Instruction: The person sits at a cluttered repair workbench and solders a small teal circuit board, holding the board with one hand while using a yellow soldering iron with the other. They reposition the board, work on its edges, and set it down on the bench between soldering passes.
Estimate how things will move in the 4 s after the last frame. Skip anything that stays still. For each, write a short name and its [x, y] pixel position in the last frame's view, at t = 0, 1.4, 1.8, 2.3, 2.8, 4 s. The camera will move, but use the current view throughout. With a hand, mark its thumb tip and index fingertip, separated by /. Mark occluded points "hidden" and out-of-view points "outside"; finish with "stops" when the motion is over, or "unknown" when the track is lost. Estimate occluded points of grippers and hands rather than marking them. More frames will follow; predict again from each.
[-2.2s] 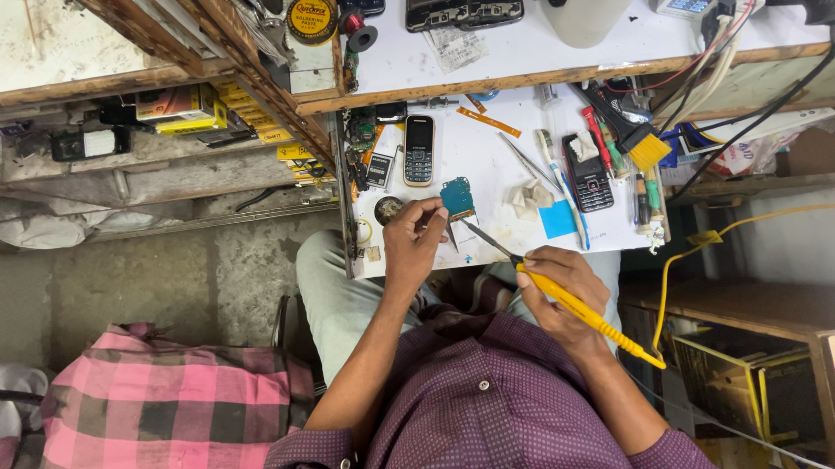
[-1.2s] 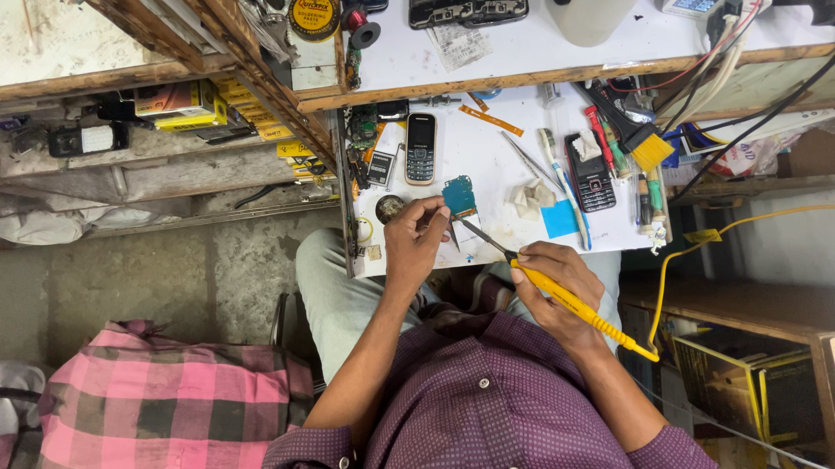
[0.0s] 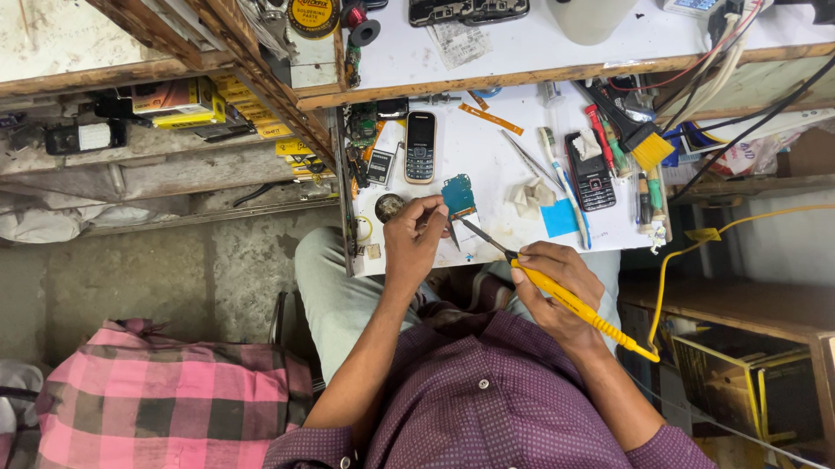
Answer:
yellow soldering iron: [558, 290] [559, 289] [581, 277] [590, 276] [591, 280] [590, 258]
left hand: [445, 210]/[447, 200] [444, 209]/[447, 199] [444, 209]/[447, 200] [441, 207]/[439, 177] [455, 199]/[449, 187] [417, 221]/[405, 213]
right hand: [514, 267]/[524, 258] [512, 265]/[523, 256] [541, 253]/[557, 248] [554, 256]/[568, 249] [556, 262]/[570, 255] [571, 258]/[593, 246]

